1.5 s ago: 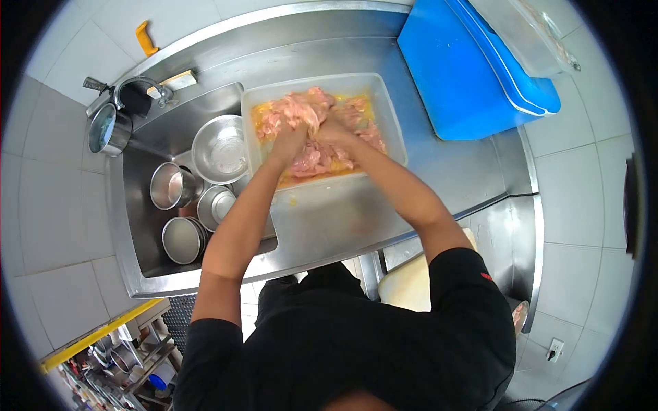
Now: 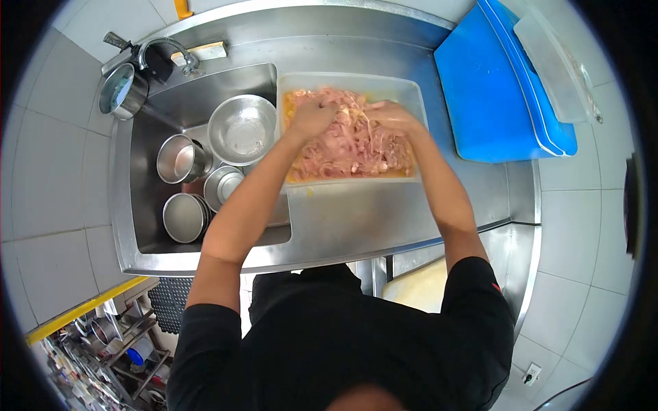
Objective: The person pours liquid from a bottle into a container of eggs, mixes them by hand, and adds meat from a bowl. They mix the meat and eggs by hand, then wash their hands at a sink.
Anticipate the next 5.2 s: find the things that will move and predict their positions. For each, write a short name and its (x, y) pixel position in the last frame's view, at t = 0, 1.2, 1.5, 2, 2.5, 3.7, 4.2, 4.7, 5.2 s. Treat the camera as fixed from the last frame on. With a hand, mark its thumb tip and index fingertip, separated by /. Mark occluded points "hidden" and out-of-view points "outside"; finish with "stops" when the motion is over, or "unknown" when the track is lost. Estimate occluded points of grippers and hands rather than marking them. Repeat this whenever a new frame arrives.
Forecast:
raw meat pieces in egg mixture: (350, 139) (353, 127) (363, 130) (350, 127) (340, 129) (353, 135) (344, 132) (351, 137) (340, 140)
left hand: (335, 105)/(327, 100) (362, 157)/(357, 158) (376, 93)/(389, 99) (357, 129)/(357, 108) (344, 114)/(333, 107) (352, 123)/(352, 111) (319, 117)/(324, 104) (352, 117)/(341, 118) (323, 120)/(315, 123)
right hand: (365, 107)/(360, 106) (382, 172)/(390, 162) (391, 110)/(384, 110) (352, 125)/(357, 123) (352, 121)/(352, 115) (376, 109)/(377, 98) (383, 157)/(378, 153) (381, 134)/(375, 125) (305, 117)/(299, 113)

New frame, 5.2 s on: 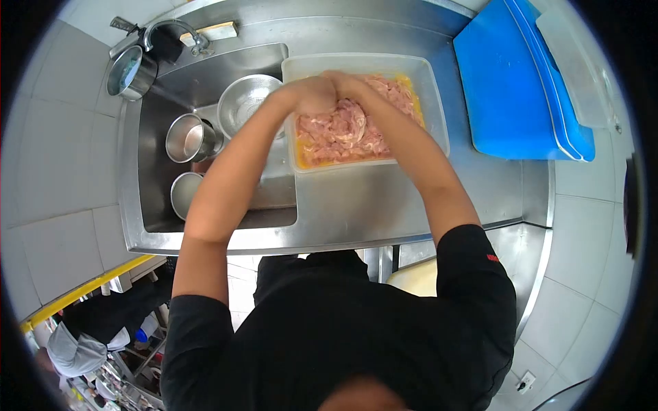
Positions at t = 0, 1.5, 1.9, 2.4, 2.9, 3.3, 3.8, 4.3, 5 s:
raw meat pieces in egg mixture: (352, 123) (362, 117) (365, 121) (365, 124) (362, 128) (344, 119) stops
chrome faucet: (183, 30) (183, 30) (183, 30) (183, 30) (183, 30) (183, 30) (179, 33) (161, 44) (161, 44)
left hand: (333, 102)/(325, 104) (352, 148)/(335, 120) (361, 115)/(360, 79) (364, 99)/(363, 93) (362, 114)/(367, 96) (216, 96)/(222, 99) (194, 44)/(202, 45) (169, 79)/(183, 81) (195, 70)/(204, 74)
right hand: (316, 99)/(310, 94) (365, 113)/(374, 109) (392, 89)/(396, 89) (375, 91)/(372, 85) (395, 119)/(393, 111) (341, 90)/(344, 92) (192, 92)/(196, 91) (180, 81)/(174, 84) (186, 74)/(181, 71)

